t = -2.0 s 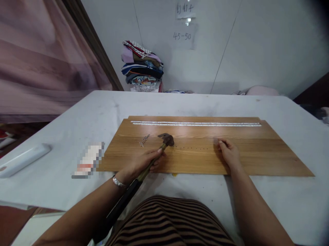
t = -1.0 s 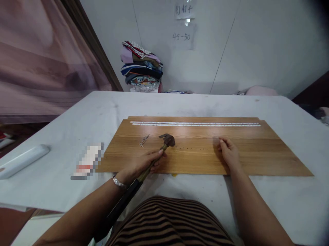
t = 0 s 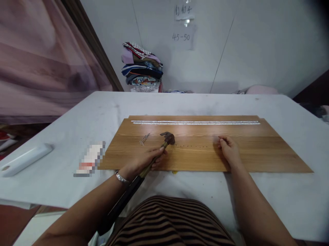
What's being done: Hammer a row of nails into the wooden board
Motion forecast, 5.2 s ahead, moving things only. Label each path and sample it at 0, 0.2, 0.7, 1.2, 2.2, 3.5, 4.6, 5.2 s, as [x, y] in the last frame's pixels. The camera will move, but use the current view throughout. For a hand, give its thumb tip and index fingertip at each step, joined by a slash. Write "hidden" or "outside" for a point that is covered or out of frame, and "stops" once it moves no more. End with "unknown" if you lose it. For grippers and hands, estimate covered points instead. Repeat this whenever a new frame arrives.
claw hammer with black grip: [141, 177] [141, 177] [142, 177] [143, 175] [204, 170] [196, 184] [201, 180] [202, 181]
left hand: [164, 147]/[165, 154] [164, 148]/[165, 154] [166, 147]/[166, 154] [166, 145]/[166, 153] [192, 138]/[193, 142] [165, 152]/[164, 155] stops
right hand: [220, 139]/[218, 138] [220, 138]/[217, 137] [218, 137]/[216, 139] [217, 138]/[215, 140] [187, 147]/[189, 147] [177, 160]/[182, 159] [180, 157]/[186, 160] [182, 160]/[184, 161]

